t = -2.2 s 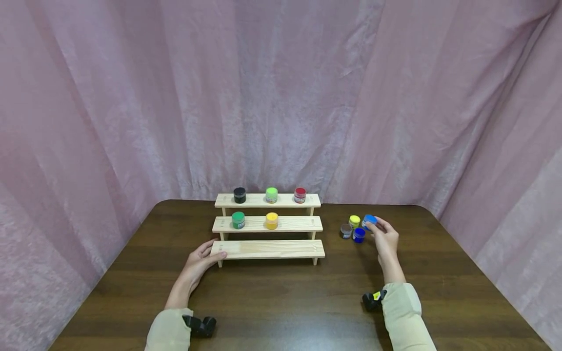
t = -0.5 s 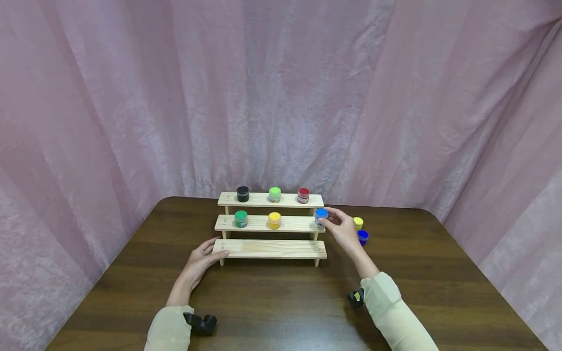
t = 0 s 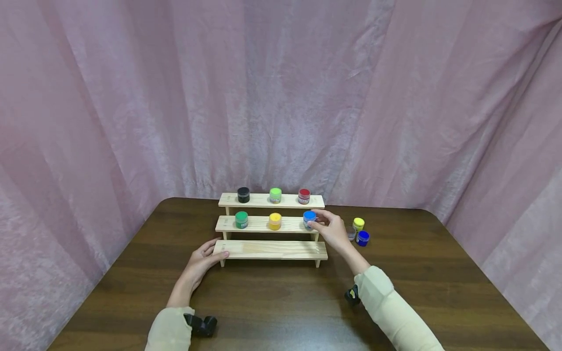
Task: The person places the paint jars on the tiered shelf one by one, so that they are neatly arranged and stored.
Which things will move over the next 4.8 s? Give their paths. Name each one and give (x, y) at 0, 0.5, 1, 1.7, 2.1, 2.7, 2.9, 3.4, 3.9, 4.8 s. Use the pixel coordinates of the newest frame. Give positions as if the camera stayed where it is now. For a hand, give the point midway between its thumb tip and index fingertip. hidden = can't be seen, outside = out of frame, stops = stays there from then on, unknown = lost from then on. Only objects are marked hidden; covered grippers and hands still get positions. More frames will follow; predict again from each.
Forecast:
right hand: (307, 216) (305, 218) (305, 219) (307, 218) (320, 218) (353, 216) (360, 218) (364, 221) (362, 228) (359, 235)

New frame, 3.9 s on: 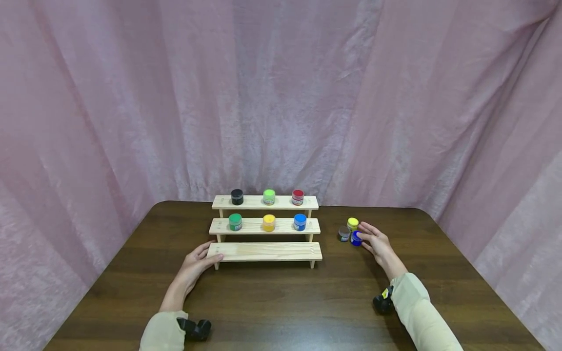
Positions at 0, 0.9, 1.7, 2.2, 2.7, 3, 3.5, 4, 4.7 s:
dark blue paint jar: (357, 239) (356, 239) (357, 239) (357, 239) (362, 239) (363, 235) (358, 229) (352, 222) (336, 219)
right hand: (356, 227) (353, 234) (352, 234) (353, 234) (358, 234) (360, 229) (354, 224) (349, 217) (334, 214)

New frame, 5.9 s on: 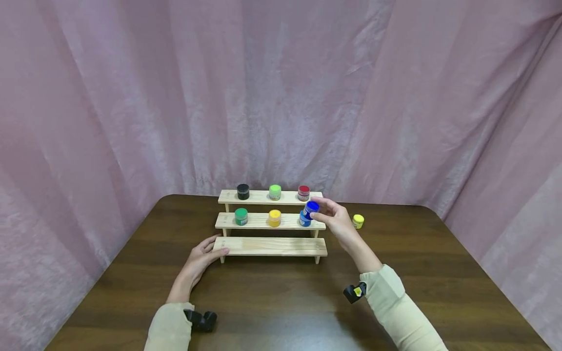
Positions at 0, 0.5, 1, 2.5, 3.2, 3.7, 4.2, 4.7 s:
dark blue paint jar: (312, 210) (294, 218) (271, 232) (243, 243) stops
right hand: (308, 206) (290, 213) (267, 227) (239, 239) (235, 240) (240, 240) (244, 238) (253, 231)

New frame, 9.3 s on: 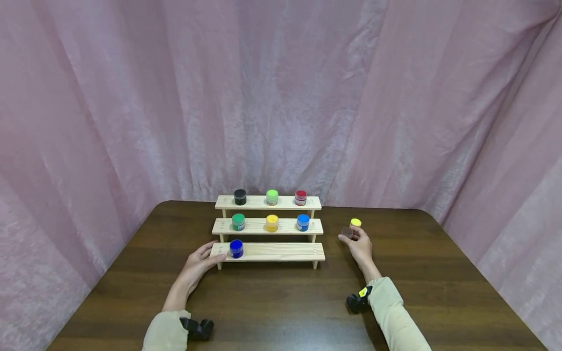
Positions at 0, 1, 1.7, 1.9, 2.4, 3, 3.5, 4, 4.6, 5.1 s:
brown paint jar: (347, 234) (351, 233) (354, 234) (358, 233) (362, 228) (356, 223) (347, 215) (333, 216) (310, 227) (292, 236)
right hand: (342, 231) (347, 231) (349, 229) (353, 229) (356, 225) (351, 220) (340, 212) (326, 214) (304, 226) (286, 236)

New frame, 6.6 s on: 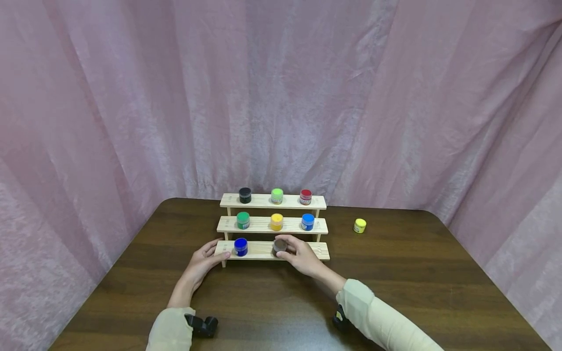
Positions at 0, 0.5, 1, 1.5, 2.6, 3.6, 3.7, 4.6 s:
right hand: (273, 245) (273, 245) (274, 243) (281, 242) (316, 231) (355, 218) (358, 218) (361, 222)

